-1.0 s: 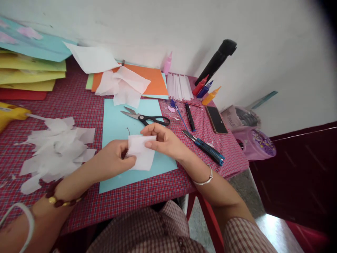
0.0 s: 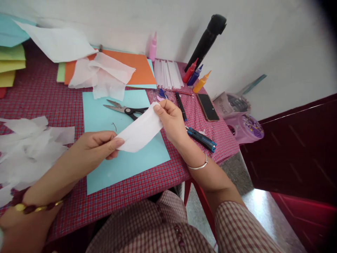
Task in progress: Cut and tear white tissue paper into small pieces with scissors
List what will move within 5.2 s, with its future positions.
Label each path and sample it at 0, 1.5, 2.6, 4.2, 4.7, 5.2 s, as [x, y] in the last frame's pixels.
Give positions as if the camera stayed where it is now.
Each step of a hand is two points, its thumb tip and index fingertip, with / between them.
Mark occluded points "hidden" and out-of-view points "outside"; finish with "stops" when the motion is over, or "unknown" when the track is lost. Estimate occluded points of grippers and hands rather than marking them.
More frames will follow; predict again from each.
white tissue paper sheet: [140, 131] [126, 125] [123, 134] [128, 126] [130, 140] [93, 127]
left hand: [125, 141]/[112, 156] [121, 138]/[119, 131] [100, 137]/[97, 148] [121, 137]/[124, 143] [135, 147]/[135, 150] unknown
right hand: [153, 103]/[157, 113] [145, 112]/[151, 119] [149, 123]/[152, 128] [144, 125]/[145, 125] [127, 137]/[133, 137] [148, 125]/[143, 115]

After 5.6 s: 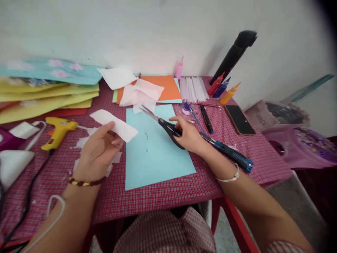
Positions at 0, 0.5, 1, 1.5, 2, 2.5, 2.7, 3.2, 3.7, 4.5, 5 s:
white tissue paper sheet: [114, 124] [100, 122] [121, 130] [120, 125] [118, 125] [139, 138] [139, 138] [127, 134] [144, 142] [153, 146] [158, 153]
black-handled scissors: [164, 124] [158, 146] [156, 147] [155, 145] [155, 145] [159, 142] [159, 142] [153, 145] [160, 133] [162, 126] [162, 126]
left hand: [117, 125]/[110, 126] [91, 125]/[85, 122] [116, 130]/[121, 125] [119, 128]/[122, 125] [122, 125]/[119, 127] [140, 137]/[137, 141] [141, 137]/[138, 143] [139, 137]/[137, 139] [151, 147]/[149, 151] [152, 150]/[150, 155] [157, 156]/[156, 157]
right hand: [170, 136]/[168, 122] [174, 164]/[153, 152] [170, 163]/[151, 153] [167, 161]/[151, 150] [169, 159]/[158, 160] [175, 153]/[164, 165] [173, 154]/[164, 163] [172, 155]/[159, 166] [171, 147]/[159, 146] [163, 145]/[158, 139] [162, 148]/[160, 150]

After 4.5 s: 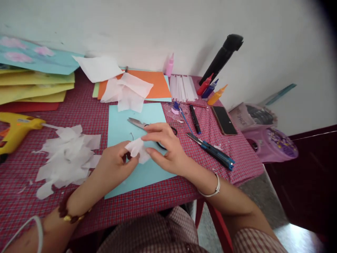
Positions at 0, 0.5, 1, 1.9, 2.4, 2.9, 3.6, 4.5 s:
white tissue paper sheet: [138, 149] [143, 157] [147, 147] [139, 151] [113, 132] [106, 128] [83, 123] [103, 127]
black-handled scissors: [146, 127] [146, 127] [146, 127] [146, 127] [151, 131] [151, 128] [134, 151] [133, 146]
small white tissue strip: hidden hidden [130, 147] [139, 147] stops
left hand: [137, 154]/[135, 159] [142, 160]/[142, 161] [125, 141]/[123, 148] [136, 149]/[137, 145] [115, 134]/[111, 125] [113, 134]/[106, 124] [87, 125]/[73, 118] [105, 130]/[94, 117]
right hand: [149, 149]/[143, 142] [147, 152]/[145, 154] [158, 135]/[161, 135] [150, 159]/[151, 155] [162, 137]/[156, 127] [161, 138]/[158, 129] [169, 168]/[138, 152] [162, 155]/[141, 153]

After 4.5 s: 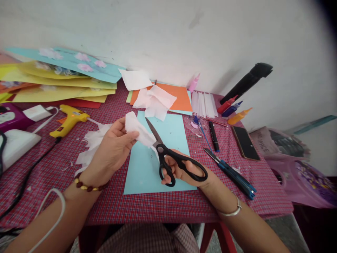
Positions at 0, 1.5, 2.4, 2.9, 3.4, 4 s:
white tissue paper sheet: [138, 129] [146, 125] [129, 122] [131, 123] [131, 124] [134, 129]
left hand: [140, 132]/[134, 120] [135, 125]/[159, 142] [130, 123]/[128, 124] [130, 124]/[129, 127] [136, 127]/[133, 131] [143, 130]/[139, 137]
right hand: [187, 164]/[164, 158] [190, 161]/[168, 154] [183, 170]/[163, 163] [184, 166]/[163, 160] stops

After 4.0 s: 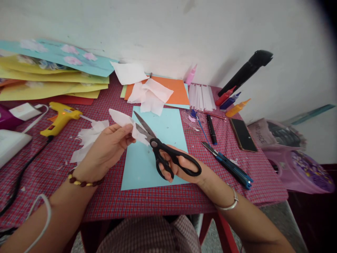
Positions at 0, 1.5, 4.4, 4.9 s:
white tissue paper sheet: [127, 124] [145, 143] [142, 137] [142, 135]
black-handled scissors: [156, 144] [159, 145] [172, 131] [172, 131]
left hand: [136, 125]/[133, 133] [153, 150]/[151, 153] [144, 138]/[145, 136] [140, 134]/[146, 133]

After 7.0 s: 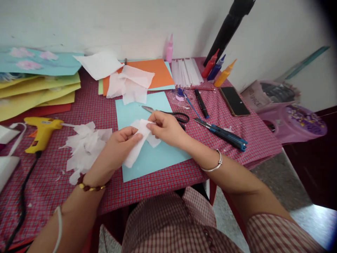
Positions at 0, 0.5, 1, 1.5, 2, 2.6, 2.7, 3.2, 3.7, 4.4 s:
white tissue paper sheet: [137, 141] [127, 131] [117, 124] [129, 133] [128, 134] [130, 126] [129, 125] [127, 128] [113, 119] [128, 127]
black-handled scissors: [168, 116] [162, 116] [167, 110] [156, 133] [152, 135] [156, 125] [156, 125] [154, 136] [153, 134] [147, 132]
left hand: [146, 136]/[142, 139] [131, 127]/[131, 129] [119, 120]/[121, 123] [130, 127]/[133, 130] [131, 129]/[133, 133] [126, 130]/[124, 131] [126, 130]/[123, 131] [121, 127]/[118, 129] [114, 126]/[110, 127] [127, 125]/[127, 127]
right hand: [145, 126]/[149, 127] [179, 125]/[172, 117] [174, 128]/[166, 108] [167, 151]/[157, 132] [164, 149]/[155, 135] [166, 138]/[160, 127] [168, 140]/[161, 128] [170, 153]/[158, 138] [174, 149]/[160, 141] [162, 146]/[157, 142]

